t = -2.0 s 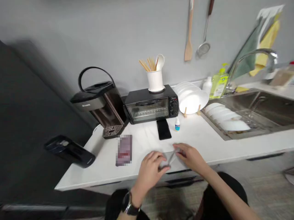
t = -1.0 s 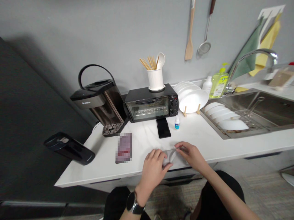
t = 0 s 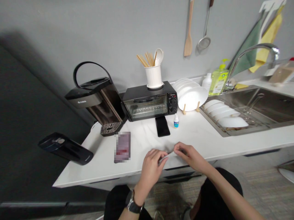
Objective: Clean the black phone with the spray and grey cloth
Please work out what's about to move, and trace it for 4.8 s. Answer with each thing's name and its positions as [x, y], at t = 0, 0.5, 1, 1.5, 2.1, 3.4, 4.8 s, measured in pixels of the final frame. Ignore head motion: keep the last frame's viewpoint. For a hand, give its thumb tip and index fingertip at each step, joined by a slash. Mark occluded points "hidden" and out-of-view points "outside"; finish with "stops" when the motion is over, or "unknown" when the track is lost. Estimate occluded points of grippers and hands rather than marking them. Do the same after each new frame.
grey cloth: [171, 156] [167, 150] [168, 152] [168, 151] [166, 150] stops
small white and blue spray bottle: [176, 121] [176, 121] [176, 121] [176, 121] [173, 146] [191, 157] [177, 147]
left hand: [167, 158]/[168, 156] [160, 144]/[161, 140] [164, 159]/[166, 148] [166, 161]/[166, 143] [161, 163]/[160, 146] [153, 150]/[149, 159] [155, 152]/[151, 160]
right hand: [174, 151]/[175, 154] [171, 140]/[170, 138] [174, 153]/[170, 145] [174, 148]/[171, 141] [169, 149]/[167, 145] [190, 145]/[180, 140] [173, 148]/[170, 144]

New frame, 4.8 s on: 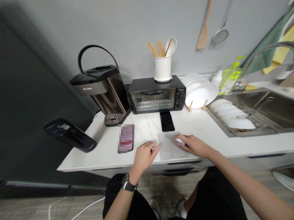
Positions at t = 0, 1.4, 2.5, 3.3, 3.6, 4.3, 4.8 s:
small white and blue spray bottle: [182, 142] [187, 152] [189, 114] stops
black phone: [167, 121] [167, 121] [165, 121] [176, 144] [177, 144] [178, 138] [149, 126]
left hand: [159, 146]/[154, 153] [182, 156]/[175, 152] [169, 128]/[159, 118] [170, 152]/[170, 135] [170, 153]/[171, 134] [178, 150]/[170, 126] [157, 131]/[147, 119]
right hand: [178, 144]/[174, 140] [185, 153]/[177, 146] [200, 130]/[201, 125] [181, 128]/[177, 136] [181, 129]/[178, 133] [187, 125]/[181, 129] [190, 130]/[185, 126]

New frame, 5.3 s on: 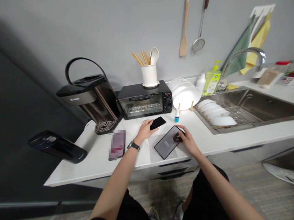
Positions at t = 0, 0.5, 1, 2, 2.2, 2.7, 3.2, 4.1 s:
grey cloth: [162, 150] [162, 150] [180, 135] [172, 139] [172, 135] [169, 141] [159, 144] [162, 146]
translucent dark phone case: [169, 142] [160, 141] [155, 147] [164, 144] [166, 143] [166, 142] stops
left hand: [158, 129]/[155, 120] [157, 153]/[153, 135] [152, 157]/[148, 138] [162, 155]/[156, 133] [164, 154]/[160, 133] [163, 155]/[157, 133] [158, 154]/[158, 135] [160, 155]/[156, 134]
right hand: [178, 130]/[176, 126] [173, 131]/[171, 128] [186, 128]/[186, 131] [173, 152]/[170, 141] [167, 147]/[169, 136] [171, 152]/[168, 144] [153, 157]/[155, 148] [162, 157]/[158, 152]

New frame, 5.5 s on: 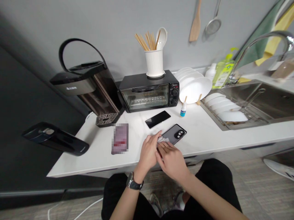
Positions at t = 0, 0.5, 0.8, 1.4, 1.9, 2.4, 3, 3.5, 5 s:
grey cloth: [163, 141] [175, 129] [163, 143] [166, 133] [177, 128] [176, 133] [165, 141] [167, 134] [166, 134]
left hand: [161, 147]/[163, 131] [169, 150]/[165, 130] [163, 149]/[163, 130] [164, 148]/[165, 131] [169, 149]/[165, 130] [170, 150]/[166, 130] [167, 149]/[164, 130] stops
right hand: [160, 149]/[158, 146] [174, 138]/[173, 131] [163, 154]/[161, 147] [161, 144]/[162, 137] [174, 138]/[176, 131] [177, 146]/[178, 136] [165, 158]/[167, 142] [160, 148]/[165, 135] [161, 147]/[165, 134]

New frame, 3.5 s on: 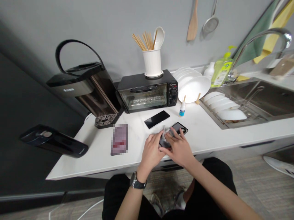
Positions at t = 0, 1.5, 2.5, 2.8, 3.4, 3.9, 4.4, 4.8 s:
grey cloth: [166, 135] [165, 135] [166, 139] [174, 129] [178, 129] [162, 142] [164, 134] [174, 131]
right hand: [159, 149]/[164, 136] [160, 148]/[164, 135] [169, 155]/[169, 141] [172, 140]/[177, 127] [175, 142]/[178, 129] [162, 157]/[163, 141] [157, 150]/[164, 134] [173, 144]/[176, 132]

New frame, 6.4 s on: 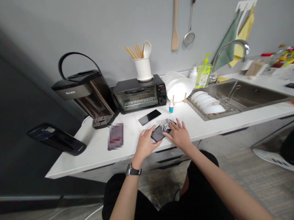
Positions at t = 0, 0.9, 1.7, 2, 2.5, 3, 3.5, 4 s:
grey cloth: [166, 125] [158, 130] [154, 137] [165, 126] [156, 136] [154, 136] [163, 125] [159, 127]
right hand: [163, 133]/[168, 124] [155, 138]/[160, 128] [152, 147]/[154, 134] [163, 136]/[166, 125] [157, 148]/[158, 135] [152, 148]/[153, 135] [162, 136]/[163, 125] [158, 139]/[159, 129]

